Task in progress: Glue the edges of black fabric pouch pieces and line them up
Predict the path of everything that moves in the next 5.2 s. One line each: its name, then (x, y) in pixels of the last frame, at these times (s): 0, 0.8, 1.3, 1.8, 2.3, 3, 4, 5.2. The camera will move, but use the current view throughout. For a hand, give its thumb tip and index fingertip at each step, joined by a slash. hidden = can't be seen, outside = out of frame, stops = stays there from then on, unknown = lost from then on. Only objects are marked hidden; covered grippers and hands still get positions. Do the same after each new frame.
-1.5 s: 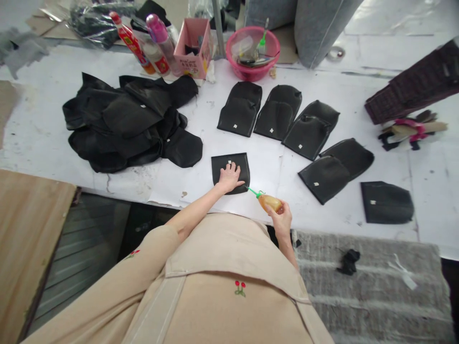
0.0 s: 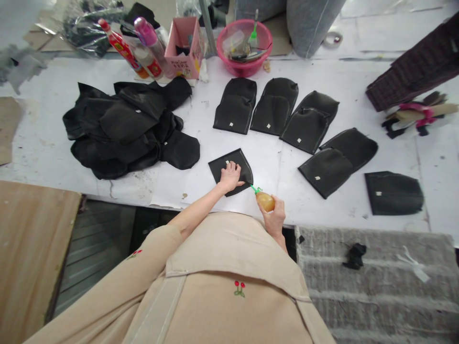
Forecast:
glue squeeze bottle with green nozzle: (265, 201) (263, 202) (260, 202) (257, 203) (252, 205) (249, 204) (267, 208) (268, 206)
left hand: (244, 182)/(238, 165) (245, 181)/(239, 165) (238, 186)/(237, 166) (238, 188)/(237, 167) (233, 188)/(237, 168) (234, 187)/(237, 168) (249, 181)/(239, 169) (249, 185)/(240, 172)
right hand: (260, 203)/(270, 195) (258, 203)/(267, 196) (256, 205)/(265, 197) (253, 206)/(261, 197) (248, 207)/(256, 199) (245, 207)/(252, 198) (262, 210)/(273, 204) (263, 209)/(274, 202)

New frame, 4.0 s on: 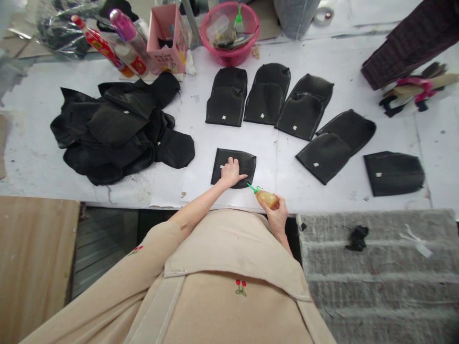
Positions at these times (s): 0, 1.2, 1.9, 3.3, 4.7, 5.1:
glue squeeze bottle with green nozzle: (268, 199) (268, 197) (259, 200) (235, 201) (318, 217) (363, 257)
black fabric pouch piece: (234, 168) (235, 170) (235, 170) (237, 170) (251, 175) (362, 187)
left hand: (247, 174)/(236, 163) (248, 178)/(237, 166) (245, 181)/(238, 165) (244, 181)/(237, 164) (243, 175)/(238, 173) (352, 182)/(333, 176)
right hand: (262, 202)/(273, 195) (263, 200)/(273, 192) (255, 203)/(264, 194) (230, 205)/(237, 195) (329, 222)/(319, 215) (377, 268)/(363, 255)

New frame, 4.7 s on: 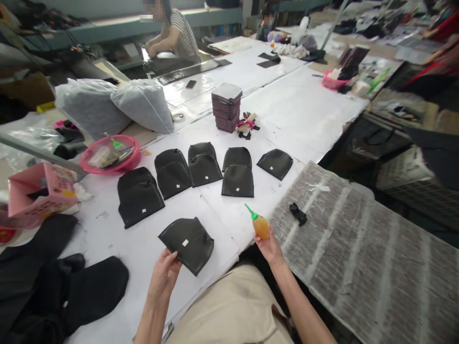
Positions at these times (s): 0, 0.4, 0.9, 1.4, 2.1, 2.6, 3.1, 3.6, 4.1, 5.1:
glue squeeze bottle with green nozzle: (261, 226) (303, 227) (321, 242) (317, 237) (301, 217) (264, 209) (251, 205) (249, 207) stops
black fabric pouch piece: (189, 244) (254, 192) (273, 182) (269, 190) (231, 214) (161, 209) (144, 218) (144, 218) (134, 215) (143, 211)
left hand: (179, 252)/(176, 253) (245, 194)/(237, 198) (267, 184)/(258, 187) (263, 197)/(258, 197) (223, 223)/(219, 211) (160, 218)/(150, 212) (152, 231)/(142, 231) (153, 232)/(142, 234) (142, 223)/(130, 224) (150, 226)/(146, 226)
right hand: (267, 225)/(262, 223) (311, 228)/(303, 225) (330, 243)/(320, 239) (325, 238)/(316, 235) (309, 221)/(302, 211) (267, 207)/(264, 204) (253, 203)/(250, 201) (251, 204)/(248, 204) (248, 207)/(245, 206) (249, 209)/(247, 206)

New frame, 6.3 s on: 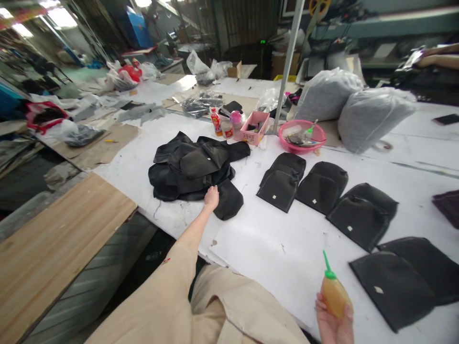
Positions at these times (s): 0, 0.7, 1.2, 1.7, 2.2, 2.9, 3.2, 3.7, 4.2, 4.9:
glue squeeze bottle with green nozzle: (335, 295) (331, 287) (329, 290) (328, 303) (319, 292) (319, 281) (318, 273) (282, 237) (273, 240) (272, 239)
black fabric pouch piece: (227, 200) (209, 183) (230, 245) (256, 253) (270, 259) (266, 253) stops
left hand: (218, 194)/(218, 191) (201, 181)/(199, 183) (247, 224)/(248, 223) (266, 233)/(267, 233) (270, 236)/(273, 231) (271, 246)/(279, 233) (299, 266)/(297, 252) (290, 243)/(283, 237) (278, 246)/(272, 239) (277, 245)/(272, 239)
right hand: (344, 299)/(334, 289) (340, 290)/(331, 280) (339, 292)/(329, 282) (339, 310)/(328, 298) (324, 293)/(321, 288) (326, 282)/(321, 276) (329, 279)/(315, 266) (330, 247)/(321, 244) (350, 219)/(349, 213) (354, 221)/(354, 214)

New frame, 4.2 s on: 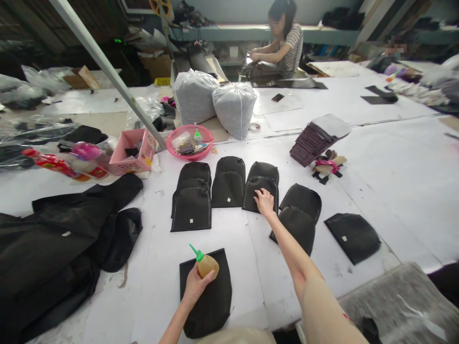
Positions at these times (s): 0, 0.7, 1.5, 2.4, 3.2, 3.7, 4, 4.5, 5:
glue squeeze bottle with green nozzle: (208, 267) (206, 267) (206, 271) (251, 273) (240, 267) (236, 266) (237, 269) (239, 272) (244, 286)
black fabric pouch piece: (206, 294) (206, 294) (206, 294) (207, 288) (206, 286) stops
left hand: (212, 271)/(209, 264) (212, 270)/(208, 264) (214, 276)/(211, 264) (211, 284)/(208, 263) (224, 299)/(213, 258) stops
right hand: (256, 197)/(255, 192) (260, 196)/(258, 190) (223, 276)/(222, 270) (247, 282)/(257, 268) (236, 270)/(242, 253) (235, 270)/(235, 256) (236, 273)/(236, 260) (237, 277)/(238, 262) (242, 291)/(243, 275)

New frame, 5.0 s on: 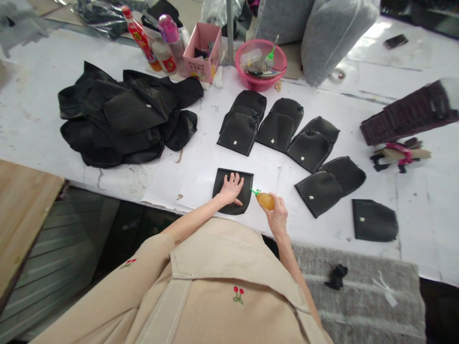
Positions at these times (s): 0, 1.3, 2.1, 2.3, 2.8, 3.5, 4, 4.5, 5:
glue squeeze bottle with green nozzle: (266, 201) (265, 216) (263, 223) (263, 225) (262, 229) (264, 228) (264, 225) (272, 226) (266, 227)
right hand: (264, 202)/(268, 194) (262, 217)/(267, 208) (260, 225)/(266, 216) (260, 227)/(266, 219) (257, 231)/(265, 222) (259, 230)/(266, 221) (259, 229)/(267, 220) (268, 230)/(277, 222) (262, 229)/(270, 221)

